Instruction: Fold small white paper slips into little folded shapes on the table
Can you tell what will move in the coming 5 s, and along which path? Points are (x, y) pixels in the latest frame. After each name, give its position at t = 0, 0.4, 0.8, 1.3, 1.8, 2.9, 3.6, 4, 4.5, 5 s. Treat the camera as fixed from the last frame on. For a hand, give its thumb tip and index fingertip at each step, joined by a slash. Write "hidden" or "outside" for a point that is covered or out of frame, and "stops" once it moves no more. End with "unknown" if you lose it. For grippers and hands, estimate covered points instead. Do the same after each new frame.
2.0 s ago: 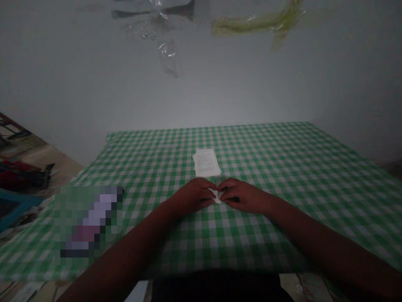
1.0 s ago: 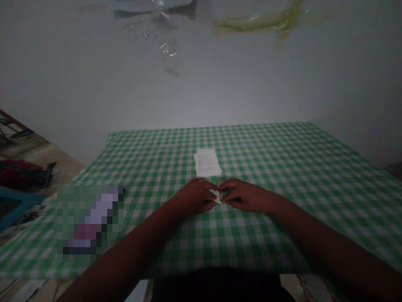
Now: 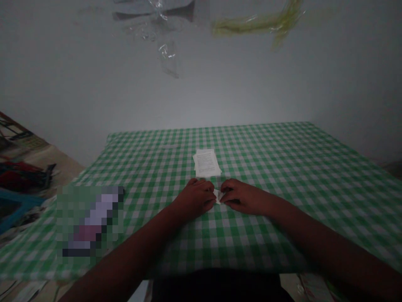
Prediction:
left hand: (214, 201)/(214, 202) (215, 203)/(216, 202) (214, 204)/(215, 202) (214, 203)/(214, 202) (212, 202)/(214, 203) (216, 205)/(215, 200) (216, 208)/(210, 190) (214, 203)/(213, 196) (214, 204)/(218, 199) (216, 205)/(221, 195)
right hand: (228, 204)/(220, 204) (225, 203)/(218, 204) (220, 191)/(219, 194) (220, 193)/(220, 193) (223, 203)/(220, 193) (222, 198)/(220, 195) (226, 189)/(222, 189) (224, 196)/(220, 196) (223, 200)/(220, 193) (225, 189)/(227, 186)

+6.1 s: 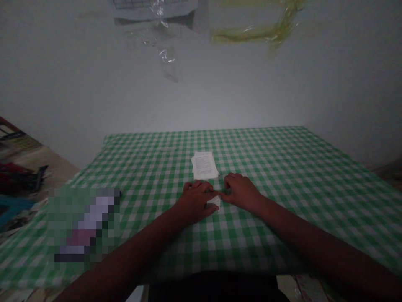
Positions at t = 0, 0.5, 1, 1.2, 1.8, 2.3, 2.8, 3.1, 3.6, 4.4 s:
right hand: (222, 194)/(227, 190) (222, 196)/(229, 194) (221, 206)/(227, 203) (221, 195)/(228, 194) (221, 209)/(227, 204) (220, 207)/(226, 202) (221, 201)/(228, 198) (221, 206)/(227, 202) (221, 210)/(227, 205) (222, 200)/(228, 198)

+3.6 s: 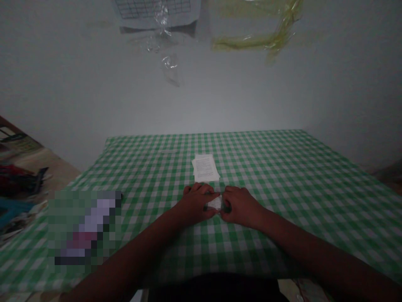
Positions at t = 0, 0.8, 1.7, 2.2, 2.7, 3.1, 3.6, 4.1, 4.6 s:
right hand: (222, 213)/(228, 208) (223, 203)/(229, 201) (223, 195)/(229, 194) (220, 213)/(227, 208) (223, 195)/(230, 193) (223, 198)/(222, 196) (222, 202)/(223, 204) (219, 194)/(221, 196) (221, 202)/(222, 205)

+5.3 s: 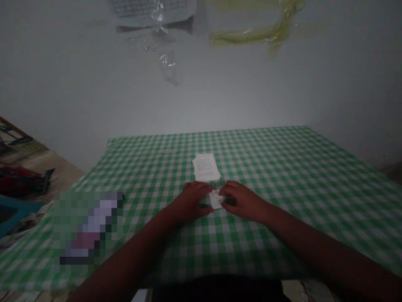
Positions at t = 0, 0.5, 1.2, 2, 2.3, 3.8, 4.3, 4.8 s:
small folded white paper slip: (215, 199) (215, 200) (215, 198) (219, 191) (221, 190) (219, 195) stops
left hand: (211, 211)/(216, 191) (211, 202)/(213, 195) (206, 198)/(212, 193) (214, 209)/(222, 201) (214, 210)/(221, 202) (213, 205)/(214, 204) (216, 205)/(215, 202) (216, 206)/(216, 200)
right hand: (223, 204)/(220, 198) (220, 209)/(219, 201) (219, 202)/(220, 202) (228, 194)/(222, 192) (232, 195)/(227, 195) (227, 202)/(226, 205) (227, 200)/(224, 199) (224, 197)/(221, 199)

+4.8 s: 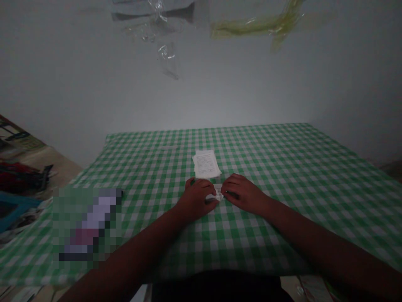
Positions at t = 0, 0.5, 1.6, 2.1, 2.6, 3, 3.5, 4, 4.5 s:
left hand: (216, 203)/(216, 197) (209, 210)/(219, 204) (206, 209)/(219, 205) (207, 210)/(220, 199) (208, 210)/(221, 201) (208, 213)/(220, 203) (208, 212)/(220, 203) (206, 209)/(220, 199) (209, 212)/(220, 203)
right hand: (224, 194)/(221, 195) (224, 195)/(220, 193) (226, 204)/(218, 191) (226, 205)/(219, 192) (229, 200)/(220, 194) (229, 210)/(219, 196) stops

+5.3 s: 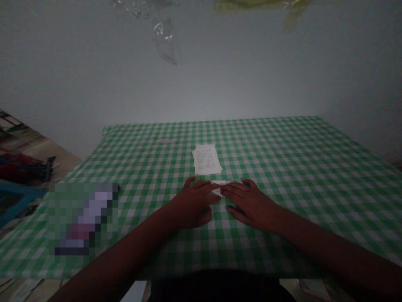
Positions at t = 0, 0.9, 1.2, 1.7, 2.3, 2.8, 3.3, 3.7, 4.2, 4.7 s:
right hand: (230, 209)/(219, 194) (236, 190)/(231, 184) (229, 194)/(228, 192) (228, 190)/(230, 192) (226, 193)/(229, 187) (229, 187)/(232, 182) (232, 182)/(235, 179) (231, 183)/(236, 181) (229, 187)/(232, 185) (222, 189)/(228, 185)

